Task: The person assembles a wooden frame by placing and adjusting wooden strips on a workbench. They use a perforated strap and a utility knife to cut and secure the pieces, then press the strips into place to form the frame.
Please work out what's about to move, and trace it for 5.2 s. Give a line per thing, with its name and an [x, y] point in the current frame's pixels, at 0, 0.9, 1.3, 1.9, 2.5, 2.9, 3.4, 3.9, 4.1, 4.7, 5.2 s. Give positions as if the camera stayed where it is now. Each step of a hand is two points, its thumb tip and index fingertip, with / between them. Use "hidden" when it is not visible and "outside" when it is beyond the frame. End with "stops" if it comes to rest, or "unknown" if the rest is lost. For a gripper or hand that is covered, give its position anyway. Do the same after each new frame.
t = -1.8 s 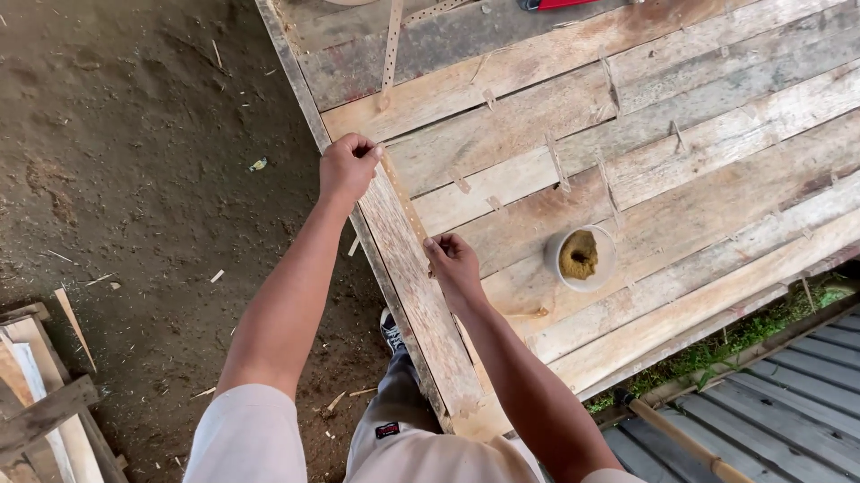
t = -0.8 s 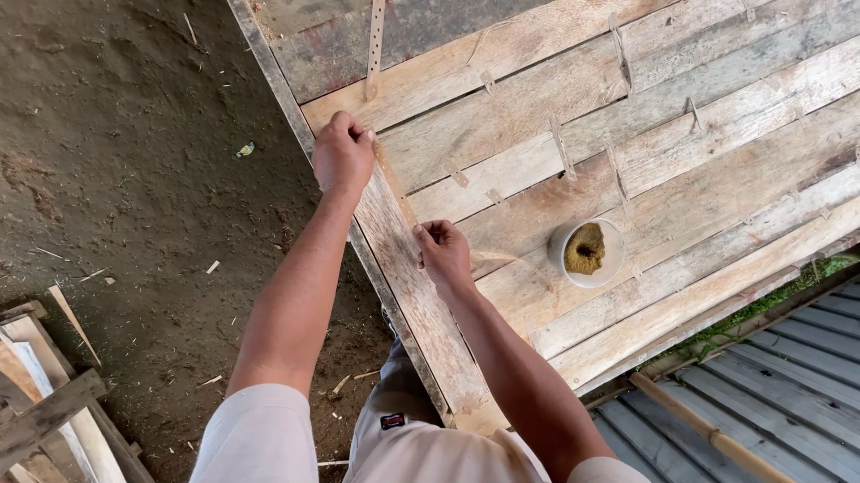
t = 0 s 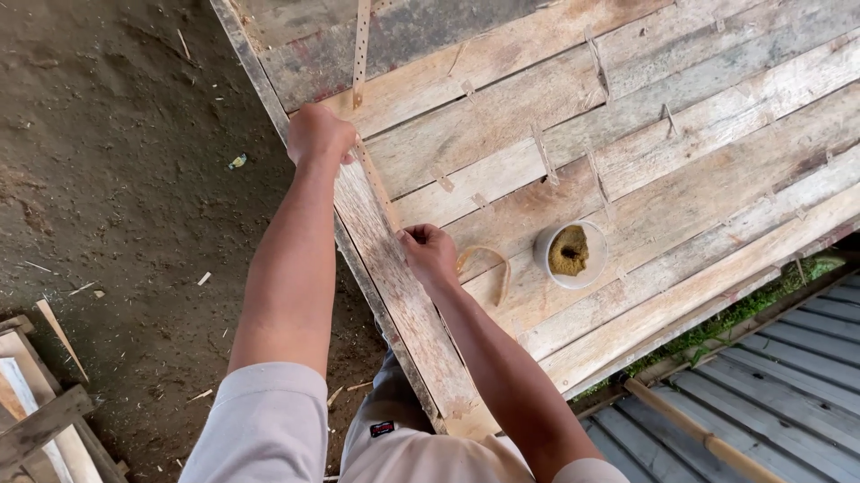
perforated brown paper tape strip: [396, 225] [397, 222] [397, 222] [397, 223] [399, 230] [402, 251] [411, 250] [435, 275] [440, 276] [452, 282] [422, 268]
left hand: [344, 141]/[344, 139] [352, 141]/[351, 142] [343, 107]/[333, 111] [407, 218]/[383, 162] [400, 210]/[384, 165] [399, 211]/[383, 166] [400, 211]/[385, 166] [398, 207]/[386, 164] [400, 207]/[386, 158] [400, 208]/[385, 157] [406, 212]/[389, 158]
right hand: [399, 235]/[401, 237] [397, 237]/[399, 238] [397, 237]/[399, 239] [396, 233]/[399, 236] [398, 244]/[403, 235] [412, 236]/[413, 235] [432, 232]/[434, 250] [545, 281]/[547, 271] [513, 311]/[523, 305] [512, 374]/[509, 367] [510, 421]/[512, 415]

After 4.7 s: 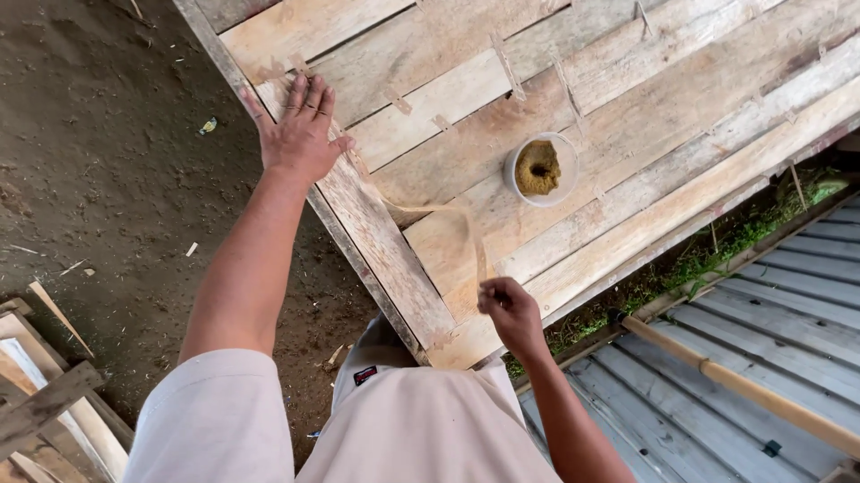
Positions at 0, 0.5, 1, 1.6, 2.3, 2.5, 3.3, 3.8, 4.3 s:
perforated brown paper tape strip: [414, 209] [383, 198] [387, 206] [390, 205] [384, 193] stops
left hand: [353, 136]/[332, 82] [359, 140]/[335, 83] [359, 137]/[333, 83] [353, 131]/[343, 85] [405, 220]/[412, 191] [429, 244]/[434, 212] [447, 275]/[465, 245] [444, 278]/[462, 241] [439, 277]/[462, 240]
right hand: [483, 299]/[480, 292] [489, 349]/[491, 343] [442, 330]/[456, 338] [464, 350]/[469, 353] [466, 339]/[467, 337] [463, 339]/[465, 337] [466, 331]/[462, 332] stops

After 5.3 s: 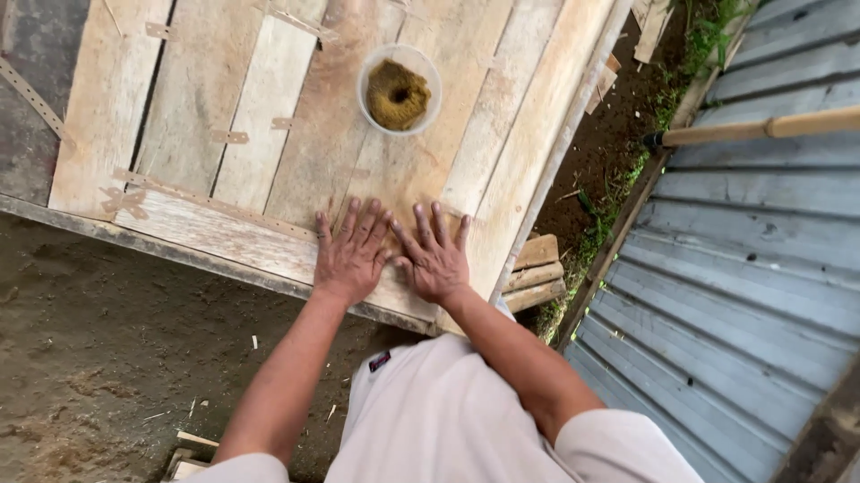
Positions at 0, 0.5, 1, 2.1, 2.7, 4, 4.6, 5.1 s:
perforated brown paper tape strip: [282, 227] [287, 226] [279, 222] [293, 231] [293, 232] [303, 236] [292, 230] [284, 232]
left hand: [390, 247]/[391, 209] [393, 249]/[391, 210] [390, 244]/[386, 202] [412, 267]/[403, 214] [412, 265]/[405, 217] [419, 264]/[422, 226] [393, 259]/[405, 235] [372, 233]/[378, 196]
right hand: [392, 256]/[391, 218] [461, 217]/[475, 178] [388, 231]/[392, 194] [417, 253]/[428, 244] [421, 247]/[421, 247] [417, 259]/[400, 228] [395, 234]/[396, 201] [419, 225]/[421, 194]

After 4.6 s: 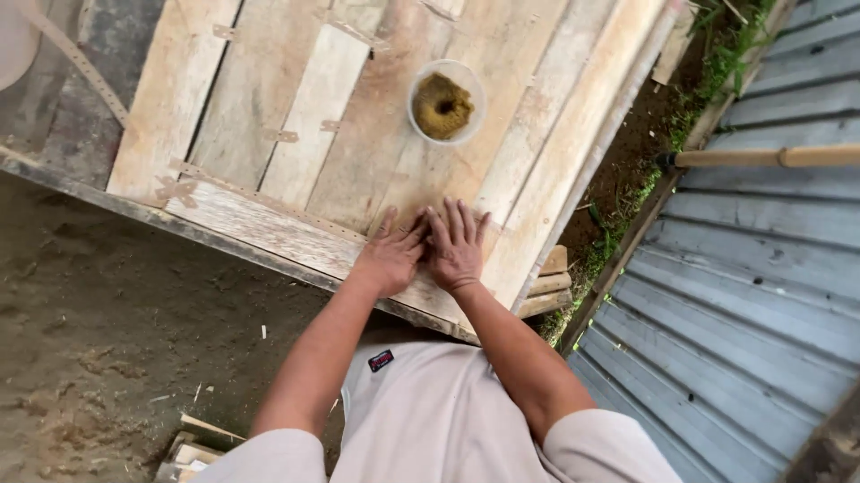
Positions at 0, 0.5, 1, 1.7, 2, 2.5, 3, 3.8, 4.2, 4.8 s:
perforated brown paper tape strip: [327, 227] [322, 229] [304, 219] [322, 228] [318, 228] [283, 225] [298, 223] [297, 224] [300, 222] [290, 216]
left hand: [420, 262]/[432, 240] [404, 235]/[414, 201] [360, 205]/[345, 162] [317, 179]/[278, 148] [314, 176]/[278, 147] [275, 158]/[236, 118] [235, 147]/[218, 100] [206, 164]/[207, 113] [209, 174]/[220, 123] [187, 164]/[204, 111]
right hand: [423, 238]/[429, 207] [449, 231]/[454, 202] [375, 240]/[361, 210] [333, 234]/[327, 195] [319, 224]/[322, 182] [289, 213]/[291, 173] [231, 194]/[246, 145] [213, 179]/[237, 135] [197, 167]/[235, 130] [171, 149]/[210, 127]

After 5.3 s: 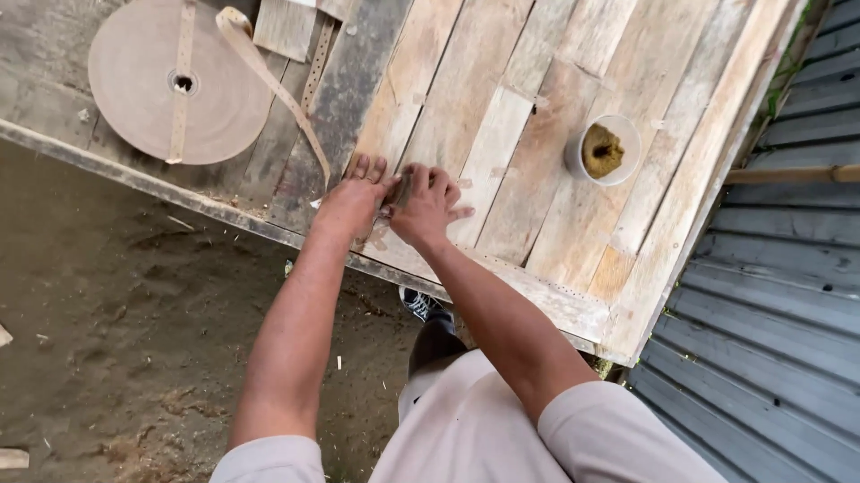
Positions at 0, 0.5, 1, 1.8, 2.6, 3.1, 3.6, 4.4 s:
perforated brown paper tape strip: [484, 256] [489, 255] [482, 254] [509, 264] [507, 259] [516, 260] [519, 263] [517, 267]
left hand: [375, 213]/[397, 177] [374, 206]/[398, 172] [366, 204]/[394, 180] [505, 256]/[485, 225] [513, 261]/[473, 221] [515, 261]/[476, 221] [515, 261]/[472, 222] [532, 276]/[488, 253]
right hand: [389, 202]/[409, 175] [408, 225]/[413, 173] [476, 258]/[479, 195] [538, 270]/[539, 226] [520, 256]/[525, 250] [544, 294]/[530, 266] [556, 296]/[540, 276] [570, 301]/[551, 282]

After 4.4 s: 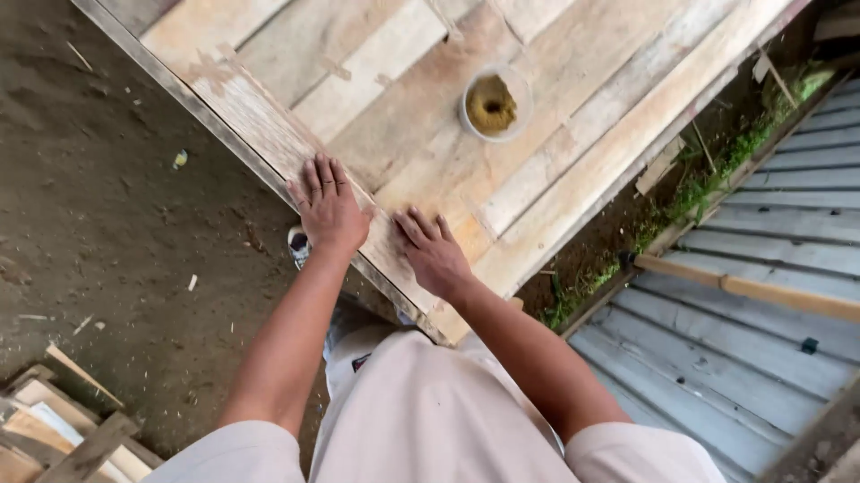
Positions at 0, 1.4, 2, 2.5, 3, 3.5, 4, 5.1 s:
left hand: [373, 208]/[334, 162] [400, 264]/[404, 230] [390, 267]/[402, 232] [398, 276]/[406, 236] [438, 265]/[401, 239] [462, 258]/[399, 247] [470, 253]/[408, 245] [457, 202]/[416, 226]
right hand: [404, 257]/[393, 227] [440, 294]/[426, 263] [459, 328]/[456, 294] [463, 331]/[463, 298] [515, 295]/[504, 280] [659, 194]/[638, 166] [672, 159]/[642, 154] [617, 146]/[589, 150]

